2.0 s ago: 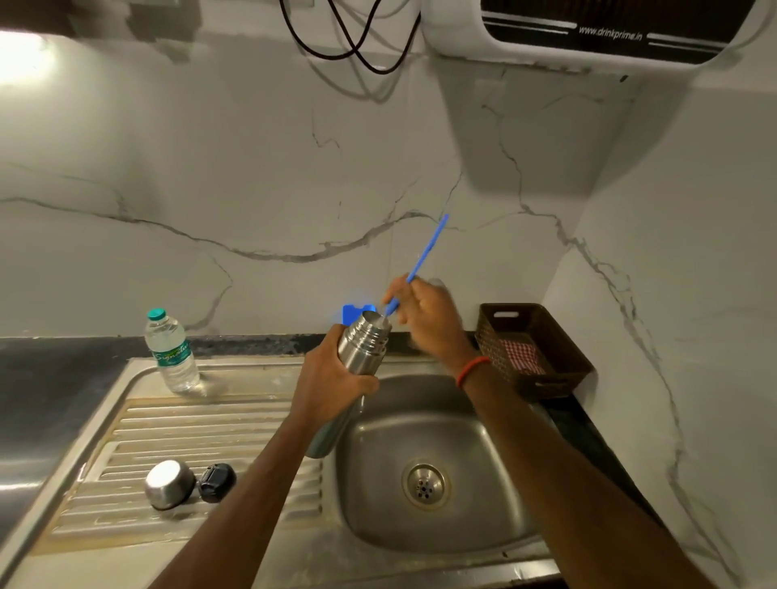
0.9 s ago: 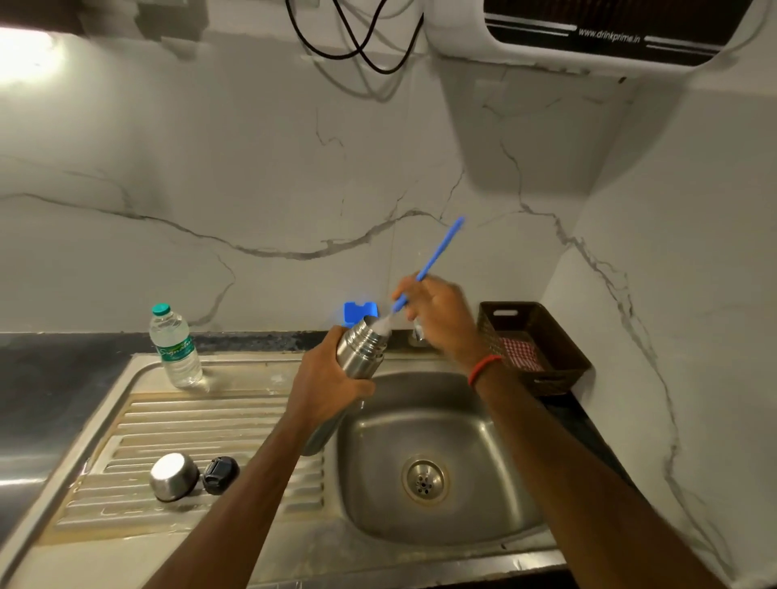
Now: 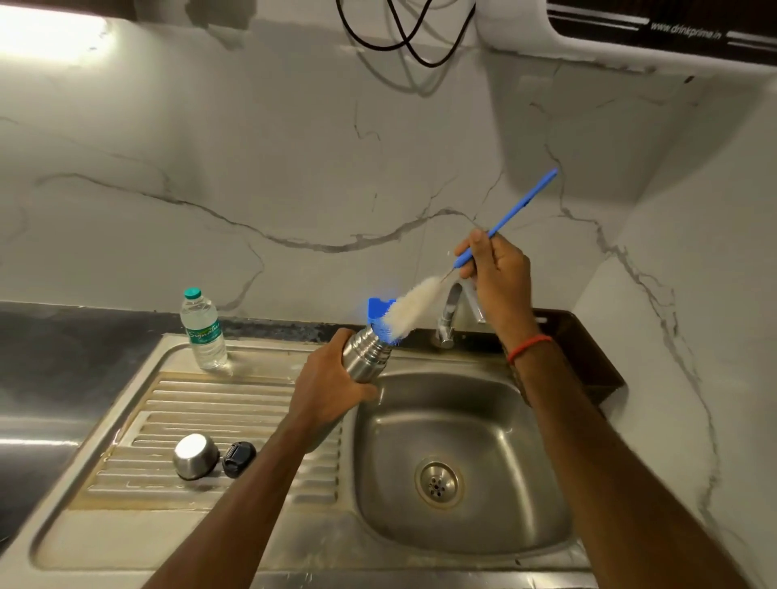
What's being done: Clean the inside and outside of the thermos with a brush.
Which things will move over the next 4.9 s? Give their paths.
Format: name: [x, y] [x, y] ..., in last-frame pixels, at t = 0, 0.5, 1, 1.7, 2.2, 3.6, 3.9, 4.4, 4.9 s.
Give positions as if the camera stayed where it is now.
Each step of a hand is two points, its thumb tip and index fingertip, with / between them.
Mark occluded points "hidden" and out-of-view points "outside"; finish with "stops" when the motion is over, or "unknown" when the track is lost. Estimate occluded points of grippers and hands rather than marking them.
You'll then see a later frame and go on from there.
stainless steel thermos: [347, 379] [350, 375] [351, 372] [346, 377] [349, 380] [324, 385] [321, 391] stops
blue and white bottle brush: [444, 277] [430, 282] [448, 278] [436, 290] [466, 271] [454, 252] [425, 253] [396, 272] [409, 244]
left hand: [383, 394]/[368, 340] [387, 389]/[372, 336] [386, 391]/[372, 338] [383, 394]/[372, 337] [385, 396]/[372, 343] [346, 357]/[322, 333] [346, 360]/[324, 339] [350, 360]/[332, 344] [345, 353]/[326, 342]
right hand: [483, 230]/[464, 248] [451, 245]/[437, 264] [478, 231]/[463, 251] [458, 253]/[445, 271] [510, 211]/[488, 239] [478, 207]/[467, 225] [441, 225]/[435, 238] [398, 248]/[399, 260] [424, 216]/[421, 230]

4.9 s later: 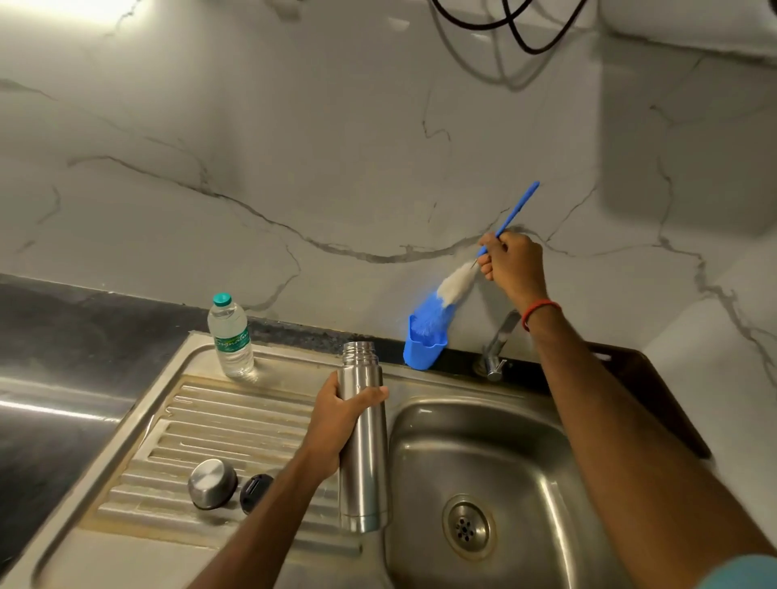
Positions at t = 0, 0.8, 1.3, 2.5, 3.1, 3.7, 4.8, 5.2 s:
stainless steel thermos: [362, 437] [412, 478] [414, 487] [470, 520] [424, 480] [427, 486] [419, 497] [417, 490]
blue and white bottle brush: [470, 267] [525, 363] [531, 439] [575, 463] [562, 445] [511, 414] [475, 418] [481, 413]
left hand: [388, 395]/[365, 376] [395, 422]/[408, 433] [398, 434]/[426, 458] [508, 503]/[474, 451] [465, 469]/[434, 424] [455, 454]/[432, 434] [468, 470]/[430, 424] [449, 449]/[433, 426]
right hand: [492, 237]/[485, 252] [576, 352]/[554, 348] [574, 500]/[566, 466] [616, 492]/[618, 512] [599, 478]/[599, 489] [545, 441]/[540, 430] [518, 443]/[509, 427] [518, 437]/[507, 424]

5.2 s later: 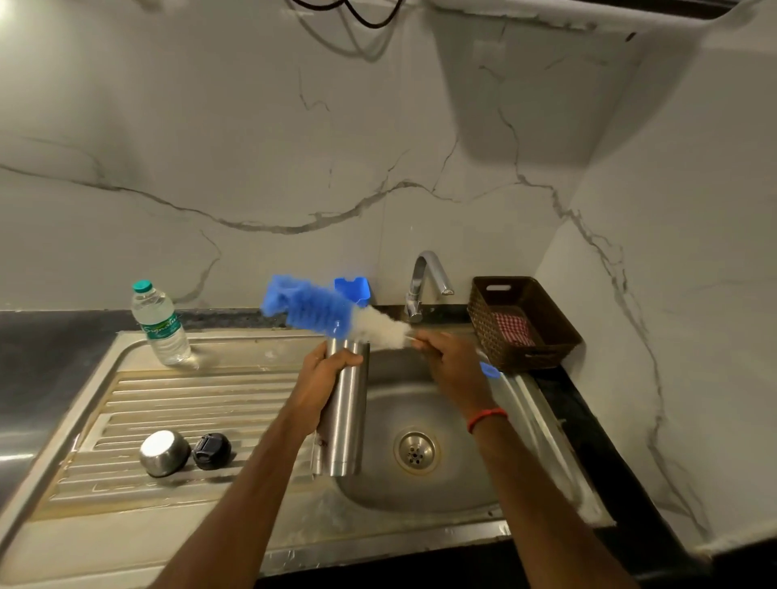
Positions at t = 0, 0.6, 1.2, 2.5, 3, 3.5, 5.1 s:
stainless steel thermos: [344, 401] [342, 400] [346, 403] [352, 387] [353, 381] [355, 373] [339, 374]
blue and white bottle brush: [388, 332] [407, 331] [448, 350] [429, 367] [413, 360] [420, 332] [400, 338]
left hand: [363, 361]/[353, 351] [354, 351]/[348, 351] [360, 350]/[361, 361] [347, 347]/[362, 352] [340, 350]/[363, 360] [339, 347]/[370, 362] [330, 346]/[362, 364]
right hand: [419, 343]/[411, 336] [442, 346]/[437, 337] [466, 362]/[459, 351] [457, 388]/[447, 377] [442, 385]/[433, 385] [445, 357]/[440, 348] [423, 362]/[419, 359]

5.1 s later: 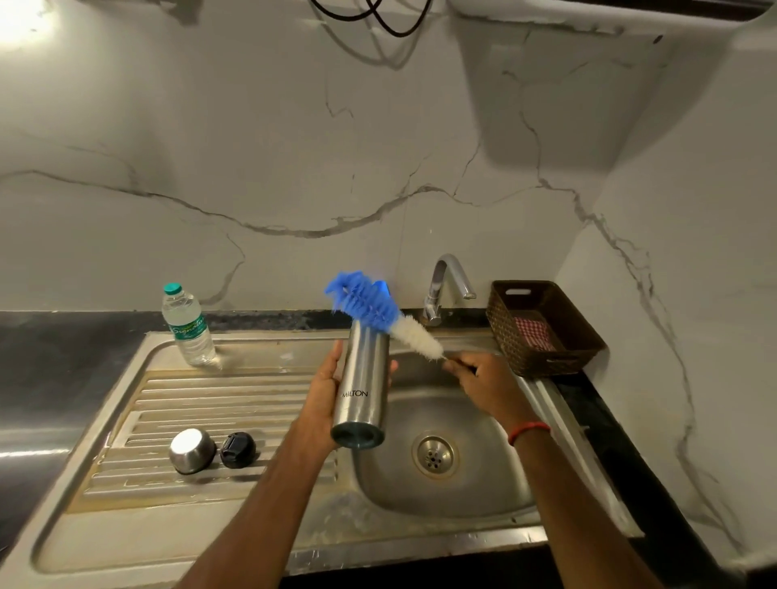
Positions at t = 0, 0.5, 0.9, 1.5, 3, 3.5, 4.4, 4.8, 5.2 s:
stainless steel thermos: [363, 376] [354, 376] [354, 354] [356, 372] [360, 373] [356, 365] [356, 377] [360, 373] [368, 376]
blue and white bottle brush: [422, 341] [417, 342] [405, 388] [414, 373] [413, 389] [408, 385] [377, 366] [380, 354] [368, 351]
left hand: [354, 348]/[385, 367] [340, 350]/[373, 361] [344, 344]/[355, 367] [337, 361]/[368, 378] [332, 331]/[379, 325] [343, 357]/[371, 369] [345, 350]/[369, 361] [350, 347]/[371, 360] [355, 353]/[374, 364]
right hand: [446, 366]/[442, 363] [445, 361]/[438, 356] [435, 389]/[426, 385] [441, 381]/[434, 378] [439, 404]/[435, 411] [437, 394]/[433, 401] [417, 389]/[412, 392] [417, 383]/[412, 384] [400, 380]/[400, 390]

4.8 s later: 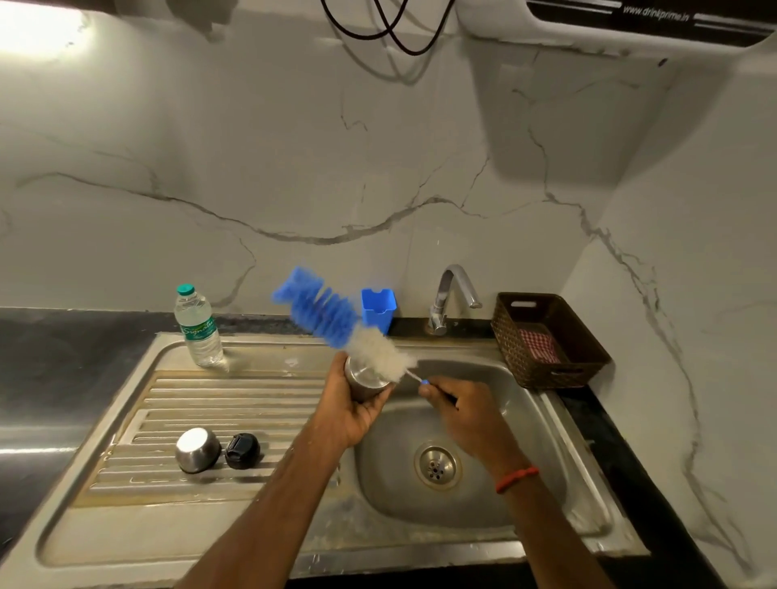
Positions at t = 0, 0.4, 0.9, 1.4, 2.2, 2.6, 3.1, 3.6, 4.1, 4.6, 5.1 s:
stainless steel thermos: [367, 378] [374, 380] [362, 384] [357, 383] [354, 370] [347, 375] [350, 370] [370, 368] [361, 382] [350, 363] [329, 362]
blue and white bottle brush: [387, 358] [375, 355] [376, 372] [396, 370] [375, 342] [371, 357] [377, 346] [367, 345] [371, 366] [431, 323] [410, 302]
left hand: [358, 351]/[378, 365] [362, 357]/[380, 369] [352, 353]/[374, 369] [349, 355]/[371, 373] [346, 344]/[370, 364] [339, 345]/[365, 361] [344, 343]/[369, 364] [354, 344]/[378, 362] [350, 347]/[374, 366] [340, 336]/[348, 352] [340, 351]/[316, 327]
right hand: [423, 388]/[417, 389] [406, 384]/[406, 395] [415, 399]/[412, 402] [427, 398]/[427, 385] [417, 375]/[412, 377] [409, 387]/[411, 376] [411, 377]/[411, 384] [403, 385]/[403, 390] [421, 402]/[415, 405] [455, 363]/[453, 357] [433, 306]/[424, 308]

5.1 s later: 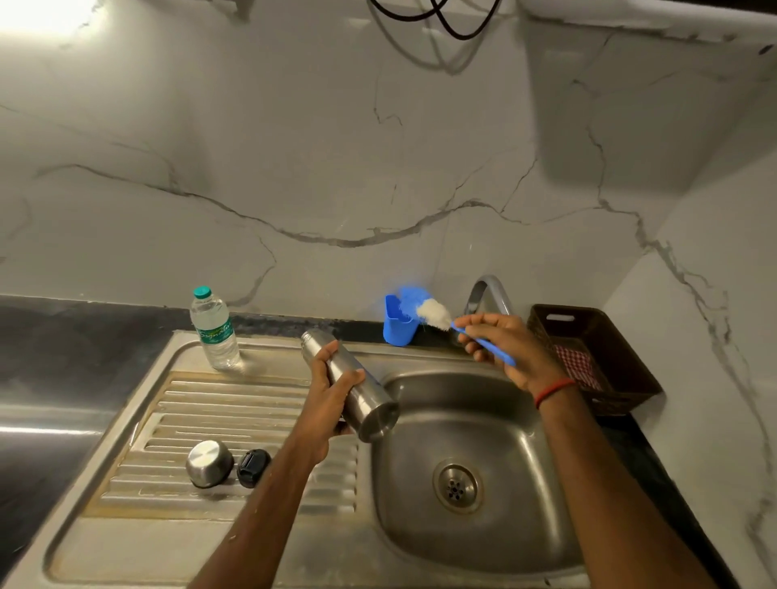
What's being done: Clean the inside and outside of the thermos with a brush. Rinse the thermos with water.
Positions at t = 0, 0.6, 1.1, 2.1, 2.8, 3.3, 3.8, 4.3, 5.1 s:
stainless steel thermos: [350, 384] [361, 378] [369, 378] [476, 423] [510, 431] [506, 425] [500, 415] [494, 400] [491, 405]
blue and white bottle brush: [439, 317] [409, 270] stops
left hand: [362, 372]/[338, 344] [372, 367]/[351, 341] [382, 371]/[361, 339] [488, 470]/[470, 367] [479, 392]/[477, 379] [490, 348]/[478, 353] [476, 335]/[463, 331] [470, 331]/[468, 344] [454, 371]/[456, 386]
right hand: [467, 326]/[456, 327] [415, 237]/[411, 240] [432, 276]/[456, 246] [466, 398]/[483, 366] [487, 419]/[511, 387] [483, 421]/[500, 390] [482, 416]/[494, 389] [476, 404]/[486, 374] [472, 410]/[486, 371]

